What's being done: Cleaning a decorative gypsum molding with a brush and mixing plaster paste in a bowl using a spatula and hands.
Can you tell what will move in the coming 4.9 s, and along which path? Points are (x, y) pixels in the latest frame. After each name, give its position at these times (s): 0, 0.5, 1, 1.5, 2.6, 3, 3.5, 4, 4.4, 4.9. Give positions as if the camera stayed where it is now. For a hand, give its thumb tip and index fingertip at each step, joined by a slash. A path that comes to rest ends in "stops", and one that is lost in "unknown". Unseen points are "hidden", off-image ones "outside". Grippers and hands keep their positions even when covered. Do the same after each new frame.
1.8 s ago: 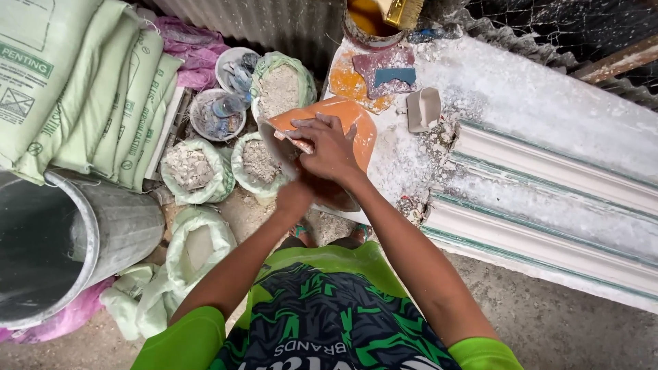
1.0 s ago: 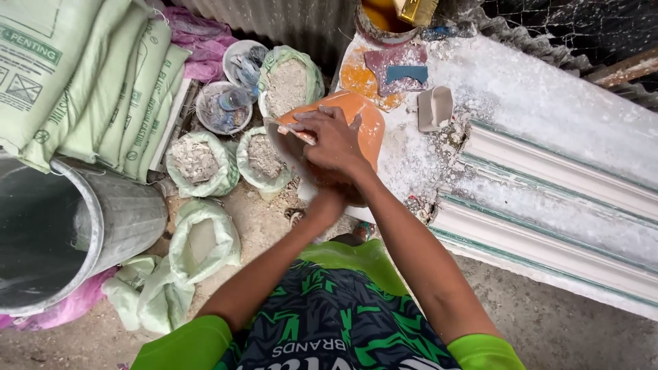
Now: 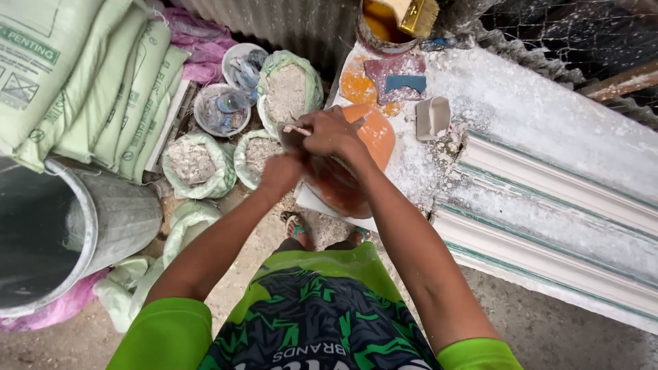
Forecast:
orange plastic bucket: (342, 157) (339, 129) (355, 133) (372, 161) (370, 137) (378, 139) (382, 139) (384, 143) (381, 142) (376, 143)
metal putty knife: hidden (319, 145) hidden hidden (387, 176) (392, 176) (370, 166) (349, 156) (369, 161) (364, 156)
left hand: (297, 166)/(296, 171) (315, 158)/(308, 154) (377, 167)/(373, 168) (375, 192)/(380, 186) (389, 186)/(384, 184) (394, 185)/(389, 183) (399, 183)/(399, 178) (355, 174)/(354, 172) (387, 170)/(379, 174) (380, 174)/(377, 181)
right hand: (314, 143)/(294, 135) (375, 106)/(364, 68) (407, 155)/(437, 147) (397, 161)/(395, 125) (399, 171)/(413, 146) (416, 172)/(427, 140) (419, 162)/(425, 123) (426, 165)/(431, 120) (424, 161)/(428, 120) (424, 163)/(424, 119)

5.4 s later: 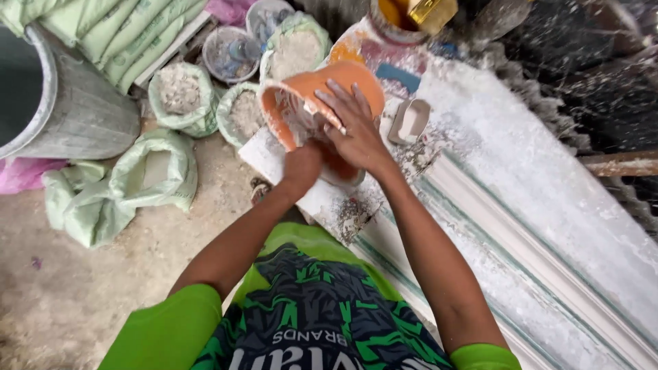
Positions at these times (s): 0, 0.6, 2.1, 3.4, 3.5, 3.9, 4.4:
orange plastic bucket: (322, 118) (323, 115) (329, 120) (316, 164) (319, 161) (317, 167) (326, 176)
metal putty knife: (305, 137) hidden (302, 78) (324, 117) (303, 131) (295, 144) (322, 127)
left hand: (314, 155)/(313, 156) (293, 156)/(291, 161) (290, 100)/(293, 94) (311, 107)/(314, 109) (279, 132)/(281, 135) (282, 144)/(281, 151) (314, 118)/(309, 115)
right hand: (325, 125)/(315, 91) (316, 134)/(294, 104) (346, 89)/(334, 57) (330, 115)/(309, 90) (336, 118)/(312, 91) (334, 127)/(307, 103) (339, 116)/(317, 95)

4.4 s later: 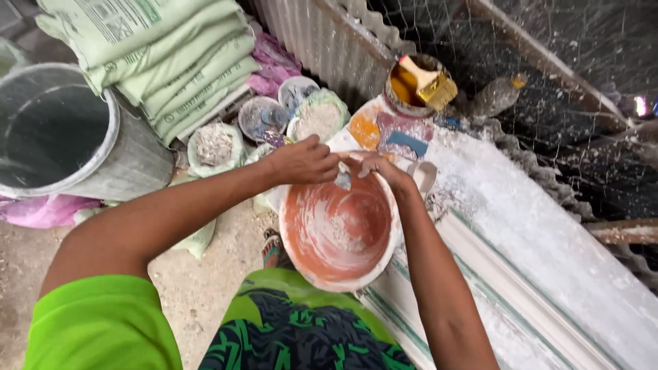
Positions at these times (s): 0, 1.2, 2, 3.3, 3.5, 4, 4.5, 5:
orange plastic bucket: (340, 220) (380, 215) (380, 215) (366, 189) (350, 177) (342, 176) stops
metal putty knife: (339, 177) (300, 171) (294, 168) (295, 151) (323, 178) (318, 155) (336, 196) (314, 164)
left hand: (334, 169)/(329, 167) (308, 166)/(294, 169) (295, 195)/(294, 179) (289, 178)/(285, 163) (309, 199)/(309, 188) (313, 173)/(315, 170) (326, 207)/(321, 203) (300, 180)/(297, 179)
right hand: (355, 168)/(337, 151) (421, 246)/(440, 214) (425, 241)/(443, 212) (397, 173)/(410, 150) (370, 159)/(367, 130) (362, 150)/(359, 122) (357, 147)/(357, 117) (354, 153)/(353, 123)

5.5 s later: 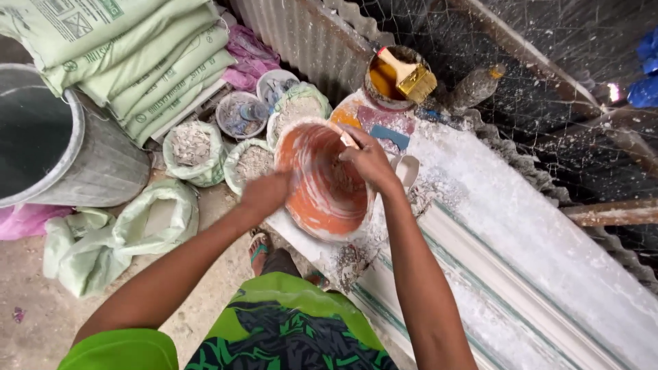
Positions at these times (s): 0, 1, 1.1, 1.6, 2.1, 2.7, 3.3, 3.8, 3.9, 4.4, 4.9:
metal putty knife: (293, 177) (339, 201) (336, 213) (345, 197) (321, 177) (340, 189) (342, 169) (334, 188) (356, 190) (319, 177) (318, 201)
left hand: (291, 189)/(291, 188) (345, 225)/(332, 218) (329, 235)/(327, 225) (344, 219)/(339, 215) (311, 191)/(304, 192) (331, 199)/(323, 198) (335, 187)/(329, 186) (333, 206)/(333, 205) (359, 192)/(355, 201) (313, 193)/(311, 187) (314, 215)/(312, 216)
right hand: (338, 159)/(334, 126) (341, 153)/(335, 124) (343, 155)/(336, 123) (341, 154)/(332, 120) (337, 157)/(331, 124) (341, 149)/(335, 121) (340, 152)/(334, 121) (342, 153)/(340, 123) (342, 152)/(339, 122) (348, 158)/(343, 128) (357, 161)/(356, 127)

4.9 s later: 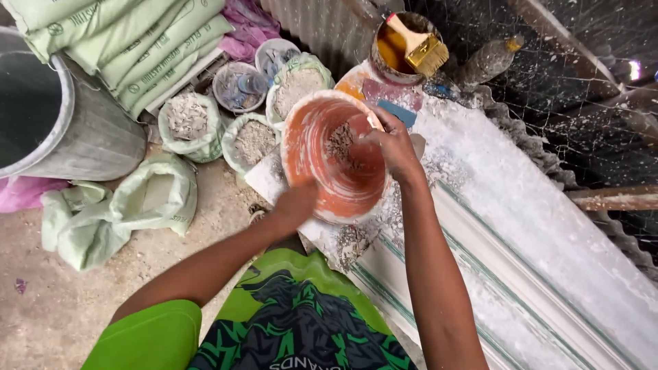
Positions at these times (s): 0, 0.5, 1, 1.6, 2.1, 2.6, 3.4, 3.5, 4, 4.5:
metal putty knife: (320, 183) (340, 195) (343, 187) (330, 199) (348, 199) (324, 196) (345, 181) (333, 179) (354, 183) (347, 199)
left hand: (316, 197)/(313, 198) (324, 218)/(324, 212) (322, 212)/(321, 208) (309, 209)/(310, 210) (333, 220)/(327, 216) (317, 212)/(320, 197) (337, 206)/(333, 192) (334, 196)/(330, 188) (341, 208)/(340, 204) (316, 214)/(317, 202)

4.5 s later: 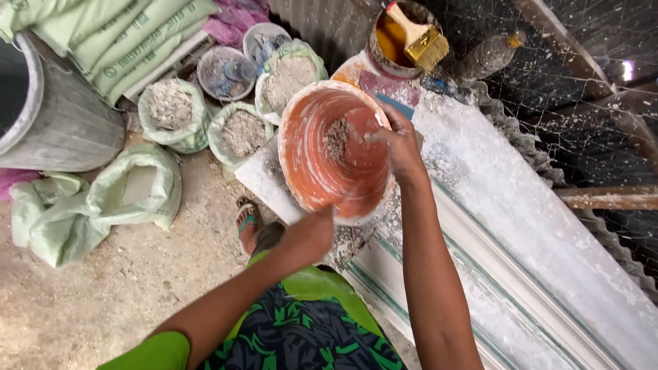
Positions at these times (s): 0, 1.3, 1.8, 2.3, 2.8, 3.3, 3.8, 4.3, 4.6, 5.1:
orange plastic bucket: (336, 152) (350, 141) (342, 154) (338, 158) (329, 155) (319, 153) (310, 155) (304, 159) (309, 162) (322, 159)
metal putty knife: (344, 199) (371, 172) (372, 170) (338, 131) (331, 127) (296, 128) (276, 154) (305, 162) (320, 166) (315, 152)
left hand: (312, 215)/(312, 201) (374, 204)/(365, 190) (366, 192)/(358, 181) (334, 159)/(331, 154) (331, 155)/(326, 151) (259, 122)/(261, 128) (264, 158)/(263, 161) (299, 140)/(300, 139) (301, 169)/(296, 175) (302, 166)/(295, 166)
right hand: (368, 141)/(369, 106) (404, 156)/(427, 147) (409, 156)/(410, 141) (393, 123)/(387, 113) (377, 120)/(376, 110) (354, 108)/(353, 92) (342, 105)/(337, 93) (319, 114)/(313, 97) (323, 117)/(318, 102) (353, 110)/(347, 99)

